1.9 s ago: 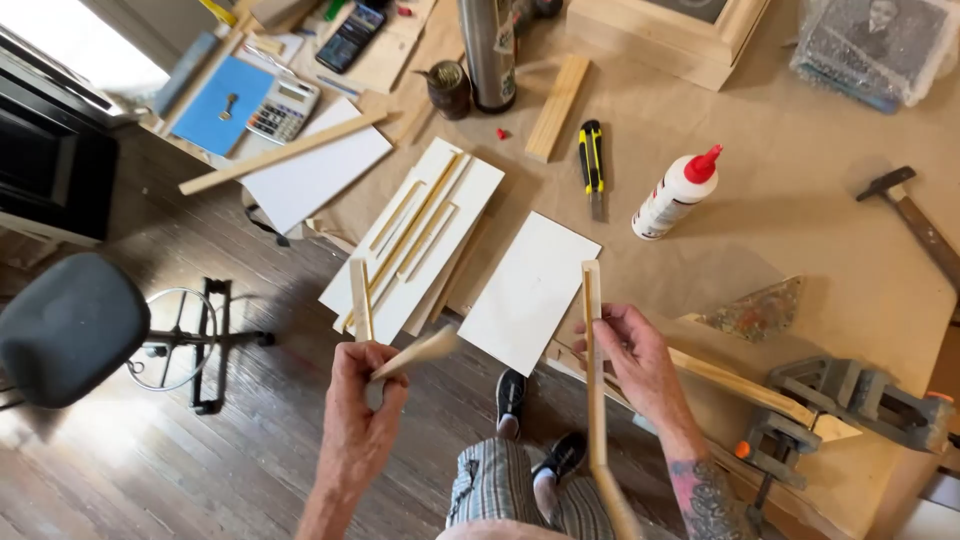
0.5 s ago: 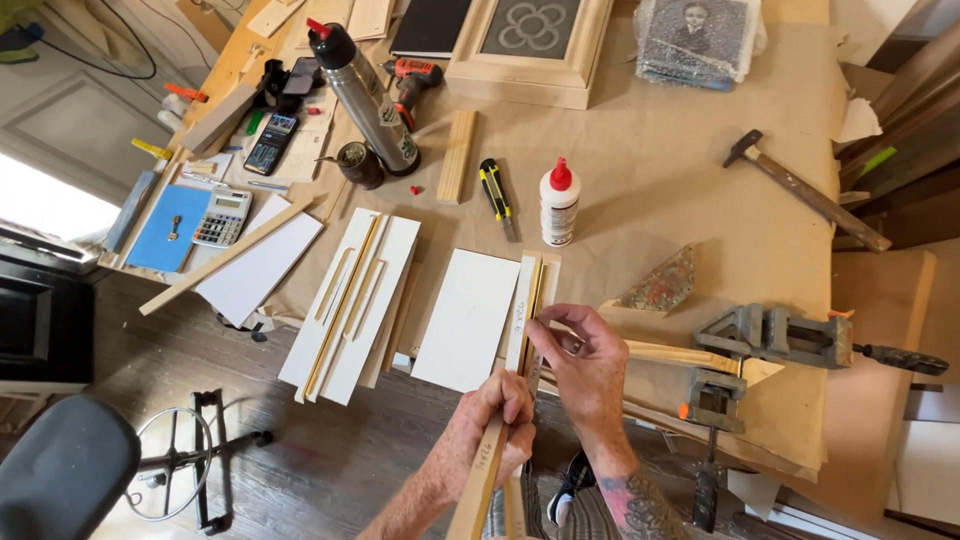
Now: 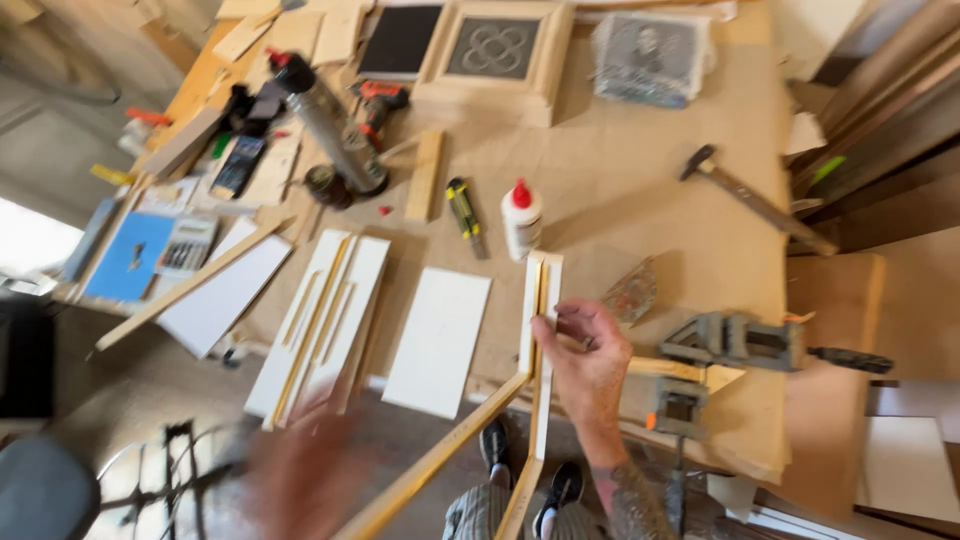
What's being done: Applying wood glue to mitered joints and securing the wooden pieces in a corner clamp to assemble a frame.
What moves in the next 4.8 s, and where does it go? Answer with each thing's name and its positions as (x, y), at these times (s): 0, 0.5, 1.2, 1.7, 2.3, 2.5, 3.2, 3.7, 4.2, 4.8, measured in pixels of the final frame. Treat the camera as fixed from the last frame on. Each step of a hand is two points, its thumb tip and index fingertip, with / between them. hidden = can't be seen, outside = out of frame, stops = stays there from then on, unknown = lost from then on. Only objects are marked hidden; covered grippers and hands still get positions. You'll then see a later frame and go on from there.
white glue bottle with red nozzle: (522, 224) (522, 224) (522, 224) (522, 224) (522, 224) (522, 224) (522, 224) (522, 224) (565, 140) (514, 166)
L-shaped white and gold frame half: (543, 375) (582, 302) (597, 288) (537, 269) (523, 272) (523, 269) (521, 266) (445, 307) (451, 335) (473, 369)
L-shaped white and gold frame half marked 14x26: (483, 411) (486, 433) (475, 399) (423, 363) (401, 348) (399, 343) (403, 342) (360, 356) (340, 386) (346, 421)
left hand: (414, 471)/(396, 403) (612, 328)/(531, 277) (582, 301)/(561, 273) (527, 290)/(504, 262) (505, 282)/(488, 263) (506, 281)/(489, 261) (505, 281)/(487, 258) (464, 314)/(445, 288) (463, 343)/(450, 315) (496, 373)/(473, 339)
right hand: (531, 321)/(551, 307) (616, 334)/(600, 326) (594, 326)/(596, 317) (525, 297)/(543, 255) (519, 296)/(533, 273) (516, 292)/(530, 272) (512, 288)/(526, 270) (563, 231)/(506, 228) (614, 107)/(624, 81) (570, 129)/(584, 95)

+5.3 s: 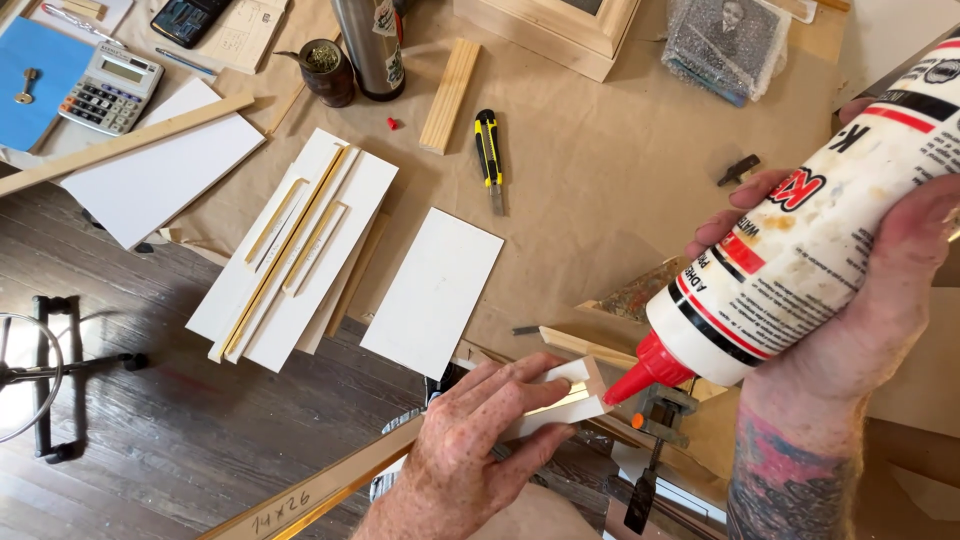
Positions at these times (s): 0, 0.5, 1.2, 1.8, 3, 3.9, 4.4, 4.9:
white glue bottle with red nozzle: (802, 237) (808, 243) (799, 238) (814, 233) (675, 138) (589, 172) stops
L-shaped white and gold frame half: (552, 415) (554, 424) (552, 419) (553, 417) (522, 378) (473, 345) (557, 441) (595, 511)
L-shaped white and gold frame half marked 14x26: (378, 455) (379, 461) (378, 457) (380, 454) (360, 412) (305, 363) (354, 426) (371, 496)
left hand: (568, 430)/(561, 388) (572, 436)/(565, 396) (568, 431)/(562, 395) (572, 430)/(567, 389) (541, 390)/(527, 351) (495, 359)/(478, 317) (560, 458)/(556, 414) (595, 527)/(592, 479)
right hand: (946, 208)/(832, 129) (939, 213)/(838, 129) (928, 205)/(833, 124) (942, 208)/(849, 131) (721, 95)/(677, 105) (542, 218)/(523, 195) (672, 431)/(591, 401) (718, 484)/(640, 457)

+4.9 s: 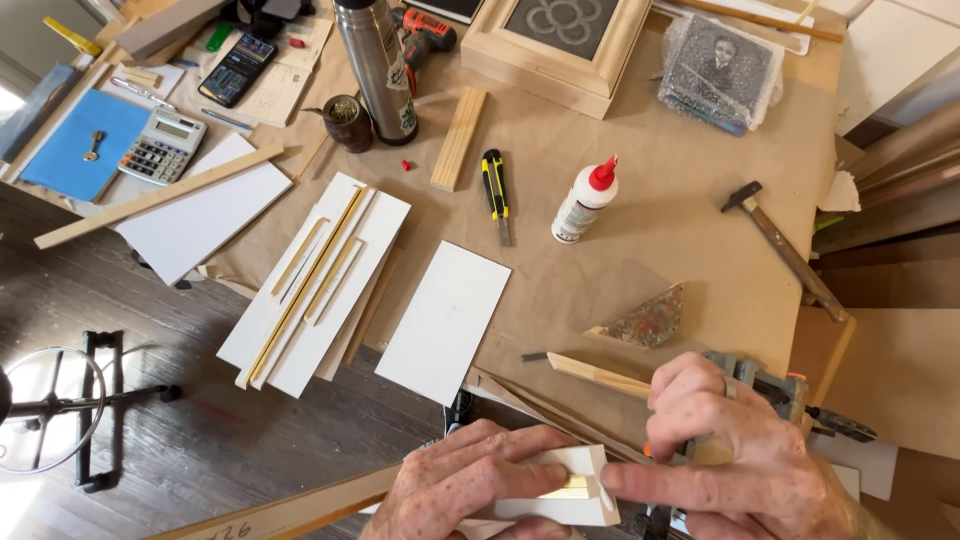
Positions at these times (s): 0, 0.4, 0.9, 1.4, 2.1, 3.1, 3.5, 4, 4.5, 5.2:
L-shaped white and gold frame half: (562, 509) (581, 534) outside outside (581, 533) (570, 478) (575, 479) (579, 495) (565, 486) (531, 380)
L-shaped white and gold frame half marked 14x26: (357, 490) (369, 510) (369, 515) (368, 506) (360, 504) (363, 506) (361, 505) (363, 502) (354, 500) (422, 371)
left hand: (563, 524)/(559, 477) outside/(574, 501) outside/(586, 504) outside/(584, 506) outside/(572, 497) (575, 491)/(562, 453) (574, 493)/(566, 451) (580, 516)/(570, 470) (572, 510)/(557, 458) (503, 233)/(482, 223)
right hand: (671, 480)/(601, 456) outside/(611, 520) outside/(625, 499) outside/(611, 479) (623, 522)/(648, 518) (585, 455)/(607, 435) (643, 483)/(669, 417) (734, 516)/(616, 415) (639, 529)/(632, 491) (519, 391)/(577, 340)

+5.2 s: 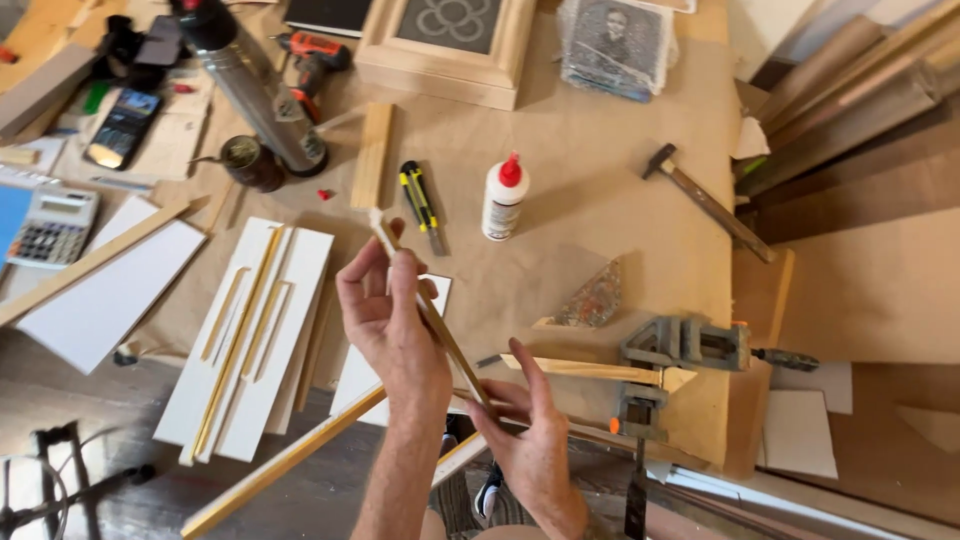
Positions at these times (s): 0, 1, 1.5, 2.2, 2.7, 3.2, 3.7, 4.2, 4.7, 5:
white glue bottle with red nozzle: (504, 199) (504, 199) (504, 199) (504, 199) (497, 193) (782, 182) (585, 127) (608, 123) (620, 117) (620, 117)
L-shaped white and gold frame half: (473, 393) (635, 177) (489, 129) stops
L-shaped white and gold frame half marked 14x26: (345, 417) hidden hidden (459, 302) (394, 324) (289, 422) (270, 433) (276, 436) (282, 438) (286, 441)
right hand: (466, 406)/(513, 341) (647, 202)/(664, 163) (665, 273)/(615, 191) (507, 259)/(493, 226) (532, 180)/(518, 174) (605, 252)/(603, 218) (609, 85)/(582, 50) (624, 71)/(601, 47) (629, 69)/(610, 45) (626, 71)/(604, 51)

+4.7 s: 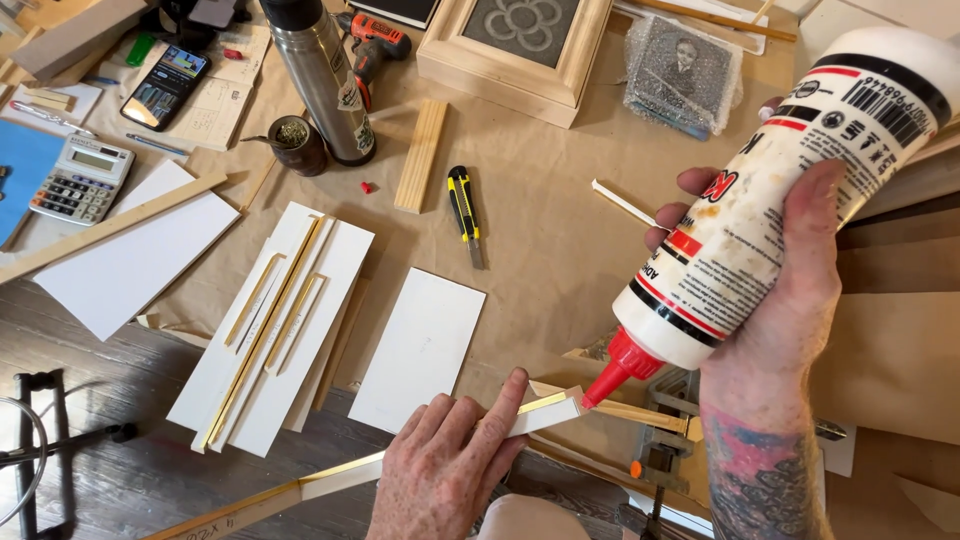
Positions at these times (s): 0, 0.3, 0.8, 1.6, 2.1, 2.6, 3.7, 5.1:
white glue bottle with red nozzle: (773, 210) (769, 209) (787, 211) (569, 213) (555, 205) (542, 218) stops
L-shaped white and gold frame half marked 14x26: (330, 480) (332, 483) (331, 489) (326, 464) (289, 456) (337, 489) outside outside
left hand: (525, 432)/(518, 374) (524, 429)/(519, 373) (523, 429)/(519, 374) (470, 416)/(460, 360) (455, 416)/(441, 353) (519, 469)/(505, 394) outside/(588, 482) outside/(585, 495)
right hand: (829, 181)/(766, 126) (819, 179)/(756, 130) (840, 193)/(776, 149) (559, 223)/(556, 199) (519, 233)/(505, 235) (637, 475)/(593, 416) outside outside

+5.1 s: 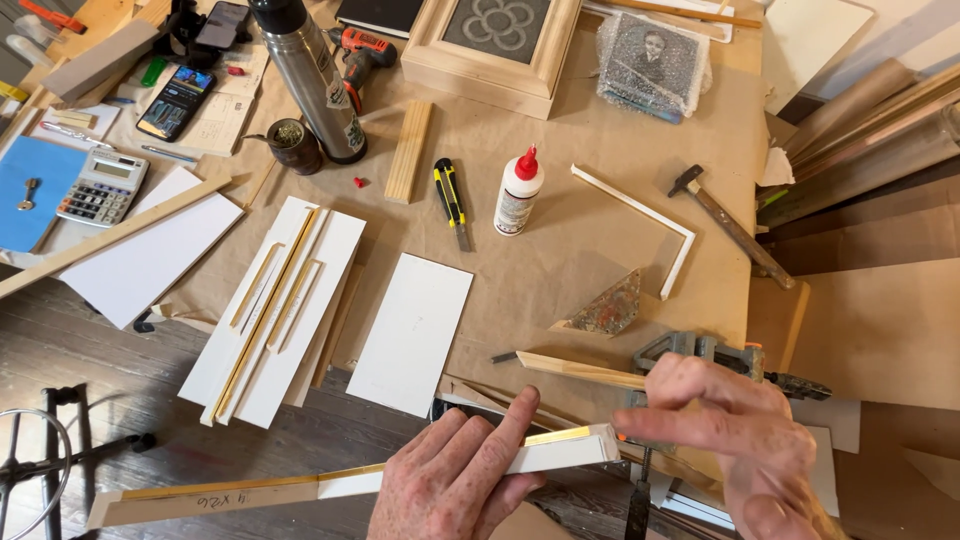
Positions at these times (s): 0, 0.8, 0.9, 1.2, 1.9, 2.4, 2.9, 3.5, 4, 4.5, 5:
L-shaped white and gold frame half: (654, 212) (654, 212) (654, 212) (654, 212) (654, 212) (654, 212) (654, 212) (651, 219) (639, 225) (546, 265) (521, 310)
L-shaped white and gold frame half marked 14x26: (338, 484) (341, 490) (343, 484) (346, 488) (370, 478) (569, 434) (625, 368) (800, 376) (913, 372) (692, 275) (672, 271)
left hand: (544, 471)/(530, 390) (546, 478)/(535, 394) (548, 477)/(537, 393) (553, 483)/(541, 396) (569, 478)/(560, 397) outside/(680, 532) (648, 539)/(607, 493) (624, 218)/(643, 201) (603, 208)/(605, 216) (450, 333)/(450, 313) (434, 397)/(434, 375)
right hand: (771, 511)/(615, 425) outside/(638, 471) (798, 536)/(634, 452) (824, 536)/(634, 456) (908, 494)/(743, 429) (780, 460)/(779, 422) (715, 325)/(700, 271) (855, 437)/(922, 402) (939, 450)/outside (718, 334)/(769, 306) (699, 323)/(744, 292)

